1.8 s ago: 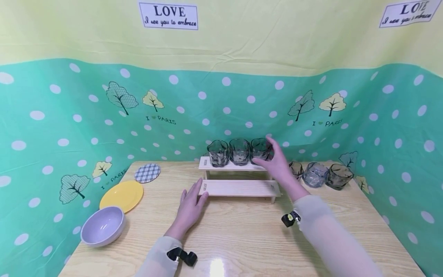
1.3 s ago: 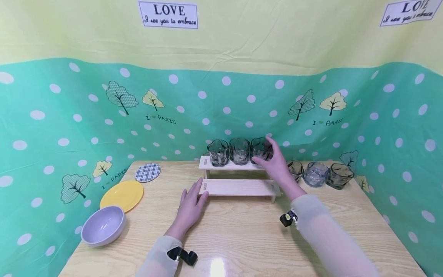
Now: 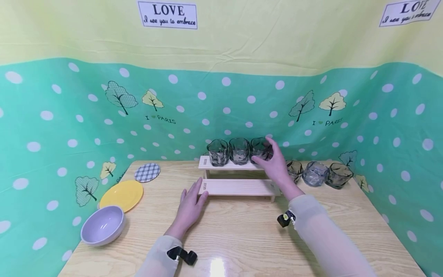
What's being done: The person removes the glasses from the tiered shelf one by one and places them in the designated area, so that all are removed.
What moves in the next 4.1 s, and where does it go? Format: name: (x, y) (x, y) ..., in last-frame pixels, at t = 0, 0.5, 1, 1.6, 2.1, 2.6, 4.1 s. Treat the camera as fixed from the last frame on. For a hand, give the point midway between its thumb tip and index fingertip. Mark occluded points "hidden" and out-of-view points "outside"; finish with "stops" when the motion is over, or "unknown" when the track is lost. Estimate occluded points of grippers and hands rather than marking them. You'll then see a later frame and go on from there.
smoky gray glass tumbler: hidden (264, 152) (274, 156) (290, 165) (308, 172) (328, 179) (357, 197)

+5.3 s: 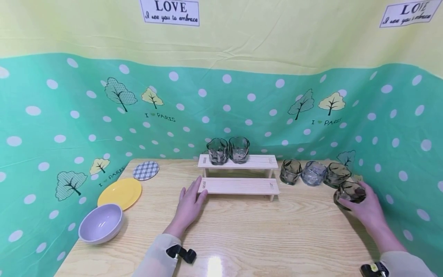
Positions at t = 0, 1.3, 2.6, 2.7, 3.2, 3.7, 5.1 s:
right hand: (353, 189) (314, 160) (253, 148) (251, 147) (242, 145) (239, 145) (237, 145)

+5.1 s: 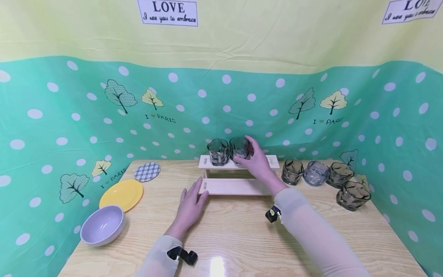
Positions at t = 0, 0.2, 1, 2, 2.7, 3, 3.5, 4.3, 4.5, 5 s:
smoky gray glass tumbler: (240, 150) (240, 150) (241, 150) (269, 161) (297, 172) (310, 176) (322, 183) (324, 189) stops
right hand: (238, 145) (238, 146) (238, 147) (266, 157) (296, 167) (309, 172) (321, 182) (323, 189) stops

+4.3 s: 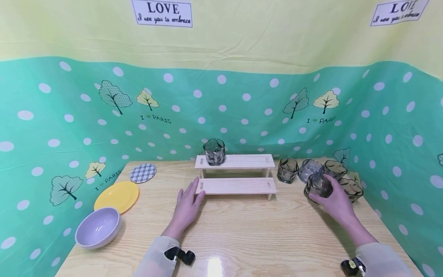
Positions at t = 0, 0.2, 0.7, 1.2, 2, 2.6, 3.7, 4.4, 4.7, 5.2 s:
right hand: (318, 186) (317, 187) (316, 186) (317, 184) (293, 160) (257, 150) (221, 147) (214, 147) stops

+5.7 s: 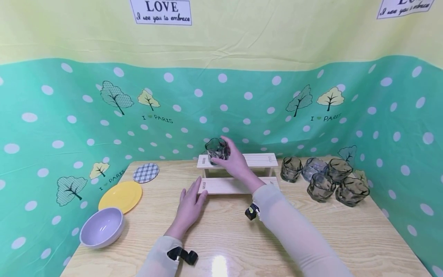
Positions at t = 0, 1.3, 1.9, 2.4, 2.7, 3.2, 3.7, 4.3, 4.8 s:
smoky gray glass tumbler: (217, 150) (230, 152) (252, 155) (274, 161) (287, 166) (298, 175) (301, 184) (295, 189) (296, 190)
right hand: (213, 147) (226, 148) (248, 151) (272, 156) (285, 162) (297, 171) (298, 181) (294, 186) (295, 187)

